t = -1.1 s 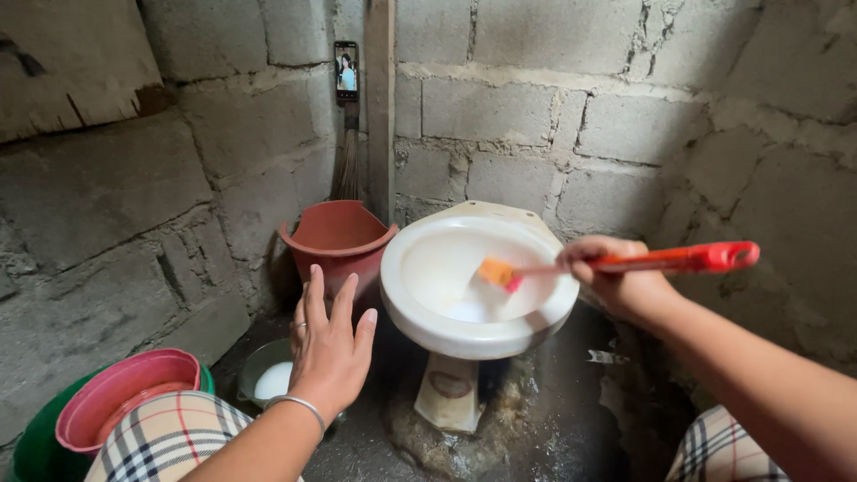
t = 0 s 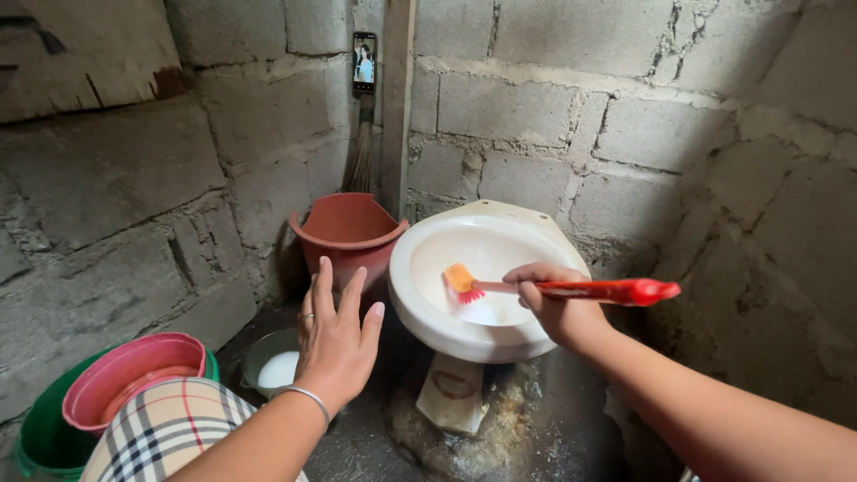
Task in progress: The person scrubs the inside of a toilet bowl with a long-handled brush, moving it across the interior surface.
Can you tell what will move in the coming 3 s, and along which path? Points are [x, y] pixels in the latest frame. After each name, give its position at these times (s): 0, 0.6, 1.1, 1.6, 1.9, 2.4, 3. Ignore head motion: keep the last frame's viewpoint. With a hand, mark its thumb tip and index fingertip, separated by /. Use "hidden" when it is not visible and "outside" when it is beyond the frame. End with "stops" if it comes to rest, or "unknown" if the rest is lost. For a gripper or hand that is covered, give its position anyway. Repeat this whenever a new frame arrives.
red long-handled toilet brush: [560, 289] [573, 252] [602, 273] [597, 265] [608, 222] [575, 267] [664, 208]
right hand: [526, 282]/[515, 278] [517, 258]/[506, 260] [545, 272]/[533, 279] [539, 264]/[528, 266] [554, 220]/[545, 221] [530, 272]/[520, 270] [617, 217]/[608, 222]

